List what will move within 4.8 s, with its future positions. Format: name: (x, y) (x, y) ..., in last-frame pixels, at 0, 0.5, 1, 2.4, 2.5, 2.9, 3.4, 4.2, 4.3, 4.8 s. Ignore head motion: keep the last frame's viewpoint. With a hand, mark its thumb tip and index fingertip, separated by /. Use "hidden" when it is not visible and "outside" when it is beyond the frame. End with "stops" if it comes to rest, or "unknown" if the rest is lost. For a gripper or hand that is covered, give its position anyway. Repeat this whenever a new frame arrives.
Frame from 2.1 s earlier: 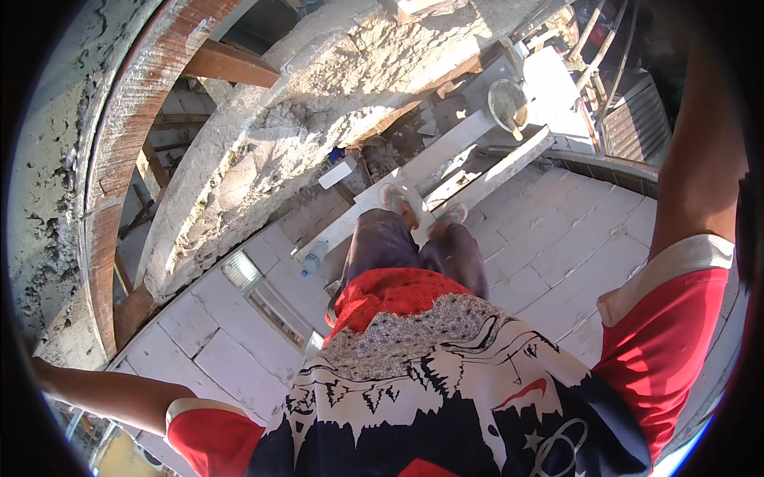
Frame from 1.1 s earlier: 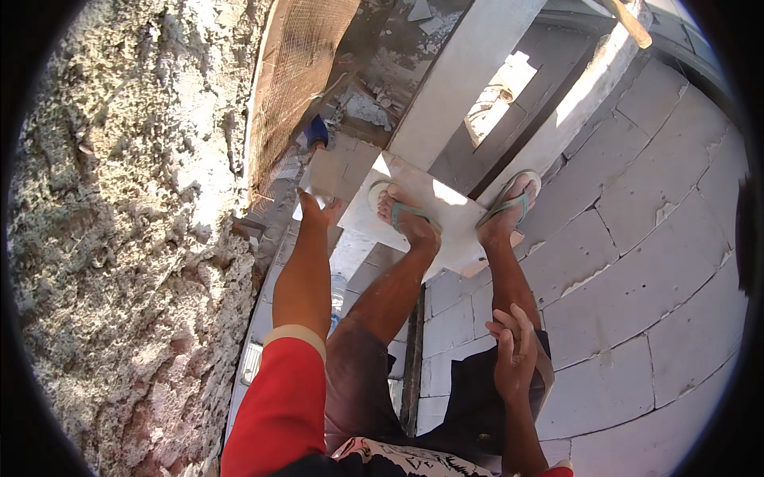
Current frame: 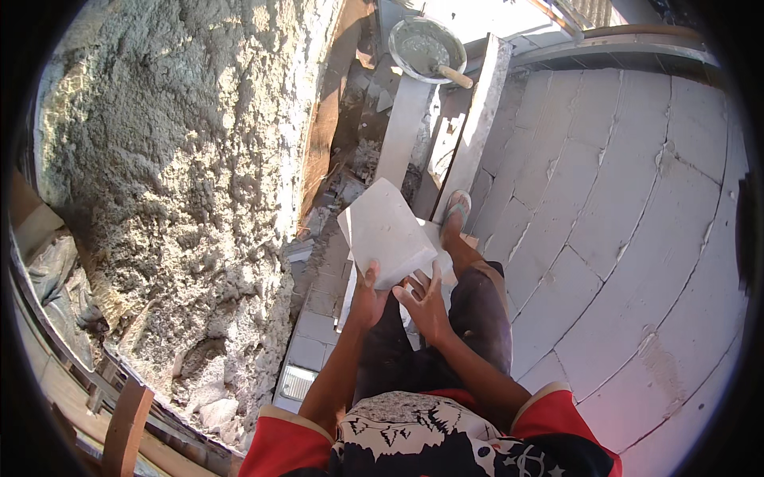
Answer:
white aerated concrete block: (386, 233) (472, 153) outside outside outside outside outside outside (491, 7) (426, 92)
left hand: (377, 265)/(380, 253) (528, 186)/(488, 163) (476, 127)/(450, 108) (422, 46)/(404, 52) (421, 46)/(404, 52) (428, 40)/(410, 46) (452, 38)/(436, 44) outside outside outside
right hand: (397, 289)/(432, 263) (553, 152)/(568, 140) unknown

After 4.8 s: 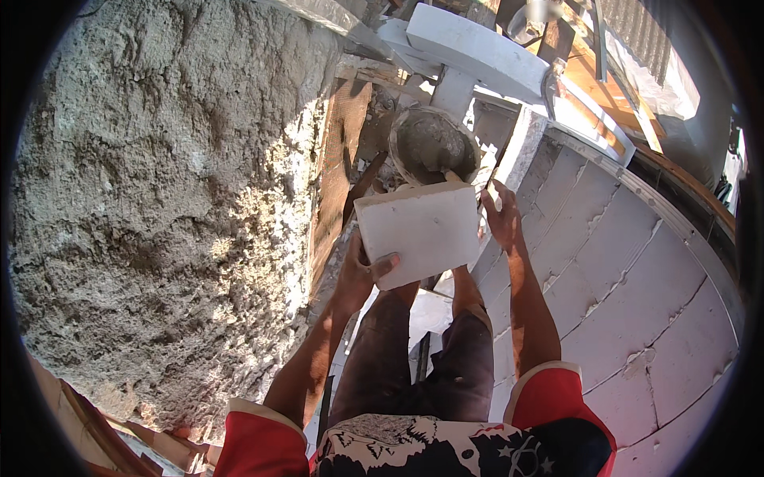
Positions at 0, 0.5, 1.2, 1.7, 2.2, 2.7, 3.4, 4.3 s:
white aerated concrete block: (418, 233) (387, 262) (393, 229) (388, 232) (390, 231) (390, 234) (390, 231) (395, 225)
trowel with wooden handle: (446, 171) (451, 184) (437, 234) (420, 230) (434, 227) (419, 232) (435, 225) (430, 229)
left hand: (398, 259)/(380, 231) (382, 286)/(357, 271) (393, 245)/(377, 226) (389, 247)/(375, 229) (388, 243)/(376, 226) (390, 244)/(376, 226) stops
right hand: (480, 200)/(490, 183) (466, 228)/(477, 216) (420, 274)/(432, 260) (404, 264)/(414, 250) (408, 265)/(417, 250) (408, 263)/(417, 248) (416, 263)/(423, 249) (426, 256)/(431, 241)

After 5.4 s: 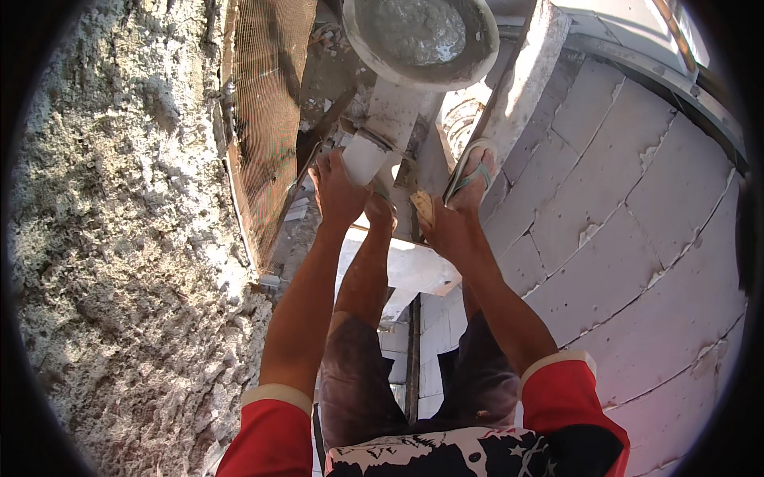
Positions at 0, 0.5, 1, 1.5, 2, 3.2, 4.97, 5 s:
white aerated concrete block: (366, 159) (353, 153) (391, 281) hidden hidden hidden hidden hidden
trowel with wooden handle: (408, 173) (454, 141) (439, 60) stops
left hand: (369, 182)/(343, 152) (357, 188)/(322, 160) (345, 383)/(324, 301) (438, 438)/(390, 369) (358, 386)/(324, 333) (387, 341)/(346, 279) (310, 333)/(288, 276) (310, 338)/(287, 280)
right hand: (420, 219)/(435, 195) (450, 206)/(466, 183) (588, 289)/(571, 133) unknown

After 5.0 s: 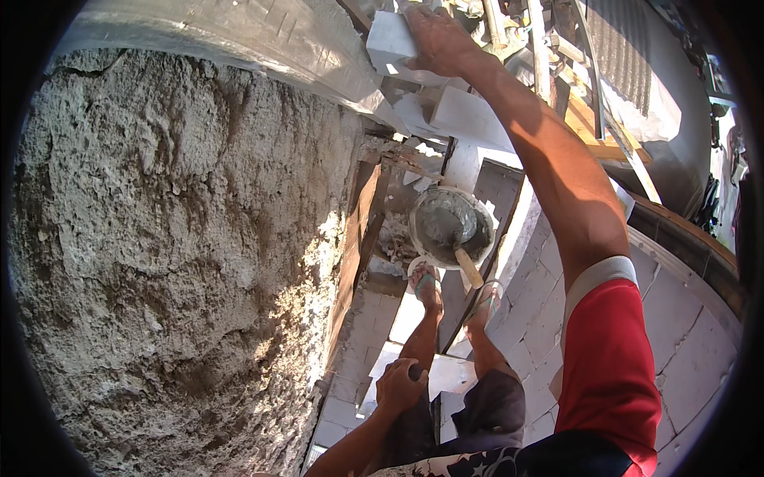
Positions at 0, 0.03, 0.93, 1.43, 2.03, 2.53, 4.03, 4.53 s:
white aerated concrete block: (403, 51) (408, 46) (419, 357) (417, 317) (414, 315) (414, 313) (422, 315) (422, 312)
trowel with wooden handle: (457, 248) (457, 248) (462, 249) (482, 270) (449, 296) (441, 306) (444, 302) (447, 297)
left hand: (425, 374)/(414, 362) (425, 375)/(414, 363) (421, 380)/(389, 362) (418, 330)/(399, 314) (416, 330)/(400, 315) (416, 328)/(401, 316) (423, 328)/(409, 318) (424, 325)/(411, 314)
right hand: (406, 65)/(404, 6) (413, 58)/(414, 1) (474, 291)/(484, 282) (475, 327)/(483, 310) (451, 351)/(457, 334) (438, 349)/(445, 334) (447, 336)/(452, 321) (450, 332)/(455, 318)

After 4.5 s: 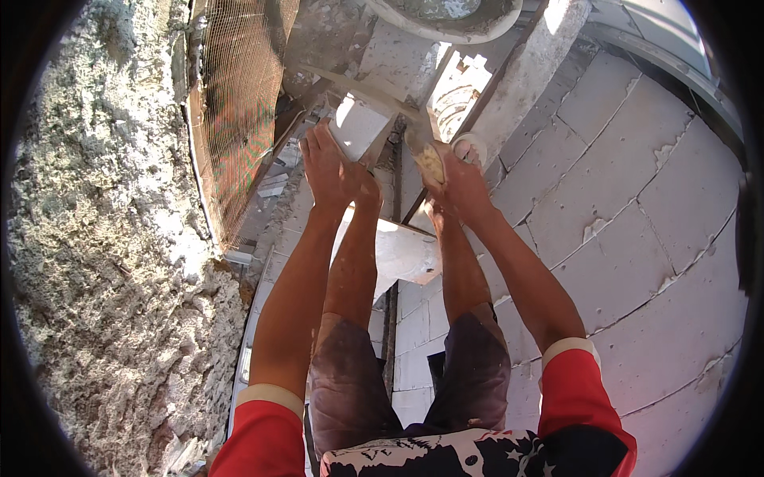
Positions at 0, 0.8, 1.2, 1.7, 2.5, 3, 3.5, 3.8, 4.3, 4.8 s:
white aerated concrete block: (359, 125) (364, 129) (373, 136) (369, 125) (370, 127) (369, 129) (365, 122) (364, 129) (372, 129) (377, 133)
trowel with wooden handle: (415, 125) (419, 121) (418, 126) (406, 128) (410, 121) (405, 114) (407, 96) (407, 141) (423, 125) (421, 127)
right hand: (420, 176)/(434, 144) (420, 170)/(433, 136) (431, 165)/(441, 139) (430, 175)/(439, 145) (428, 164)/(438, 135) (420, 156)/(430, 128) (421, 145)/(431, 120) (422, 177)/(431, 148) (438, 173)/(445, 145) (433, 157)/(441, 132)

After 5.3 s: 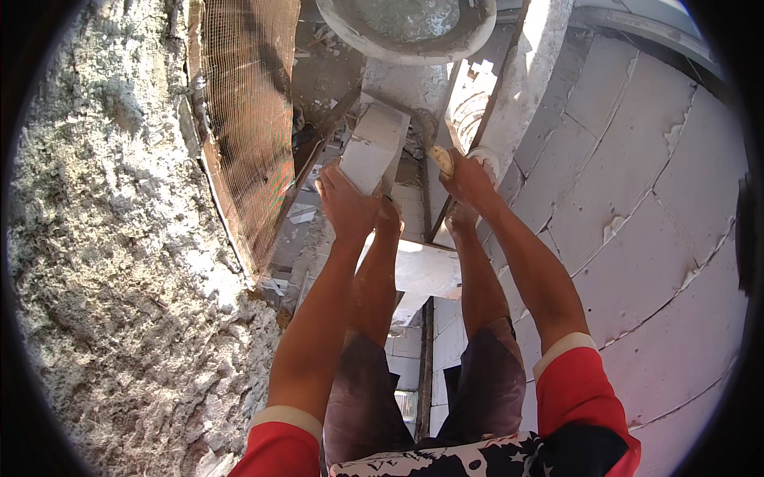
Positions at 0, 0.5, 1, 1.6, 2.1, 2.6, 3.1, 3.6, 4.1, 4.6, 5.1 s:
white aerated concrete block: (374, 149) (364, 142) (308, 255) hidden hidden hidden hidden hidden hidden hidden hidden
trowel with wooden handle: (426, 131) (426, 127) (510, 136) (423, 6) stops
left hand: (377, 178)/(337, 157) (365, 170)/(320, 149) (294, 338)/(264, 290) unknown
right hand: (438, 169)/(448, 148) (443, 162)/(451, 142) (548, 262)/(560, 233) unknown

